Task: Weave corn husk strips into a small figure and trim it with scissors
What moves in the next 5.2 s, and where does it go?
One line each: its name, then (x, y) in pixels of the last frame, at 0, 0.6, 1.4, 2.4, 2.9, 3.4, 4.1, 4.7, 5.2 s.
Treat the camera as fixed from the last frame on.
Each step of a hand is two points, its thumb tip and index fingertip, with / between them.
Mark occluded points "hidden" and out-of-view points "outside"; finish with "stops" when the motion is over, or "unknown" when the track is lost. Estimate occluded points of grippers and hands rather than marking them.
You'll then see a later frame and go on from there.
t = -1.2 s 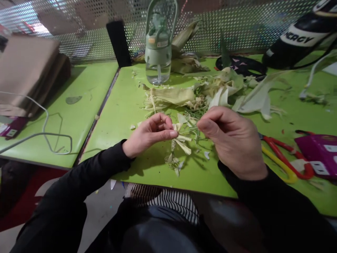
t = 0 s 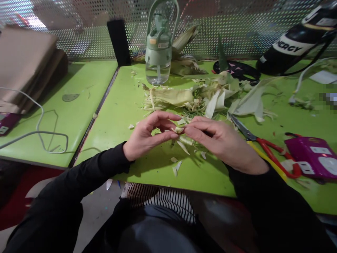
small woven corn husk figure: (181, 133) (179, 133) (178, 133) (167, 144) (165, 145) (163, 147) (163, 143) stops
left hand: (178, 137)/(178, 121) (179, 131)/(169, 126) (179, 133)/(173, 130) (163, 145)/(168, 146) (163, 145)/(161, 145) (164, 145)/(160, 140) (166, 144)/(164, 142) (164, 143)/(163, 142) (164, 142)/(161, 141)
right hand: (179, 131)/(181, 139) (181, 129)/(181, 133) (180, 132)/(182, 136) (173, 144)/(171, 151) (169, 150)/(169, 151) (176, 144)/(178, 146) (172, 132)/(174, 137) (167, 144)/(167, 139) (167, 142)/(166, 144)

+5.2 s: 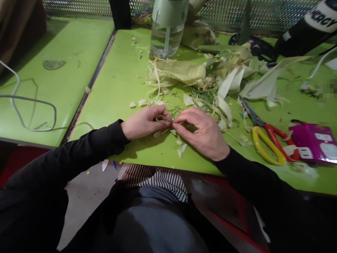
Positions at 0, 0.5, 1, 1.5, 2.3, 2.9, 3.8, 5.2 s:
small woven corn husk figure: (168, 124) (167, 123) (168, 127) (171, 130) stops
left hand: (171, 123)/(168, 122) (170, 123)/(170, 118) (171, 125)/(169, 116) (171, 131)/(171, 117) (169, 134)/(166, 120) (167, 130)/(166, 123) (166, 126)/(166, 127) (168, 132)/(165, 131)
right hand: (175, 123)/(173, 126) (178, 124)/(177, 128) (174, 129)/(169, 128) (173, 127)/(173, 130) (172, 128)/(169, 129) (172, 130)/(173, 133) (172, 130)/(173, 129) (172, 128)/(172, 133)

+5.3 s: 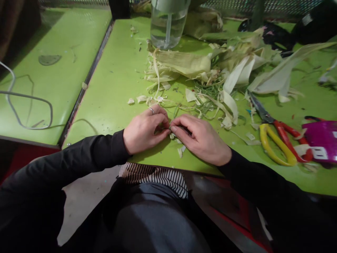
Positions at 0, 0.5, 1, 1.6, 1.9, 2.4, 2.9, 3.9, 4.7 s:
small woven corn husk figure: (171, 131) (171, 123) (176, 136) (199, 120) (190, 118) (184, 123) (184, 118) (189, 116) (187, 116)
left hand: (168, 129)/(165, 128) (160, 128)/(162, 133) (170, 123)/(169, 129) (192, 109)/(184, 110) (196, 109)/(186, 109) (187, 118)/(181, 123) (194, 110)/(184, 114) (197, 114)/(185, 113) (187, 123)/(182, 113)
right hand: (171, 127)/(172, 131) (182, 124)/(179, 126) (197, 119)/(195, 129) (243, 100)/(231, 116) (221, 113)/(215, 124) (197, 123)/(195, 130) (203, 107)/(204, 115) (190, 119)/(194, 110) (191, 119)/(192, 121)

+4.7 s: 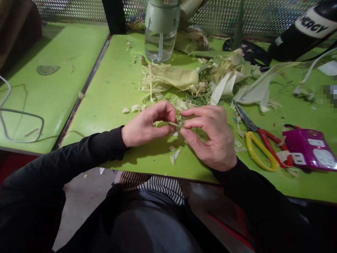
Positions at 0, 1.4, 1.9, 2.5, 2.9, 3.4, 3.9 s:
small woven corn husk figure: (176, 125) (174, 126) (189, 120) (187, 117) (182, 111) (182, 111) (176, 111)
left hand: (177, 132)/(172, 122) (169, 121)/(173, 116) (178, 135)/(187, 106) (186, 122)/(180, 119) (184, 117)/(177, 113) (189, 113)/(181, 114) (182, 108)/(174, 109)
right hand: (180, 128)/(182, 130) (176, 132)/(180, 135) (196, 113)/(197, 115) (194, 106)/(196, 107) (183, 116)/(185, 117) (187, 112)/(190, 114) unknown

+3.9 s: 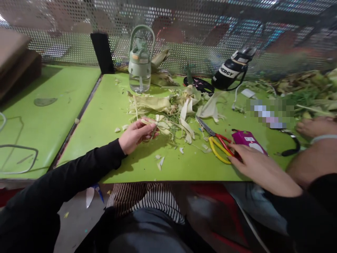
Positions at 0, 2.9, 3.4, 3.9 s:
small woven corn husk figure: (155, 126) (162, 148) (157, 122) (157, 124)
red and yellow handled scissors: (217, 140) hidden hidden (194, 147)
left hand: (158, 124)/(154, 125) (160, 156)/(162, 146) (155, 124)/(155, 118) (157, 128)/(158, 124)

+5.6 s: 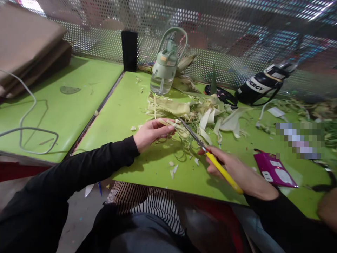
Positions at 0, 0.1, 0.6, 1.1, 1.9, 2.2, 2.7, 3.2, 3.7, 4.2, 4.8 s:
small woven corn husk figure: (174, 126) (173, 127) (174, 129) (174, 131) (160, 109) (158, 107) (159, 109) (161, 111) (161, 111) (162, 110) (164, 117)
red and yellow handled scissors: (209, 155) (209, 154) (211, 156) (205, 152) (196, 144) (196, 143) (194, 144) (192, 143) (190, 143) (197, 141) (198, 164)
left hand: (175, 127)/(174, 124) (176, 128)/(175, 126) (178, 133)/(175, 133) (178, 135)/(178, 134) (165, 112)/(162, 107) (164, 109)/(160, 104) (166, 111)/(162, 105) (167, 114)/(163, 109) (167, 114)/(163, 109) (167, 114)/(164, 111) (174, 118)/(164, 114)

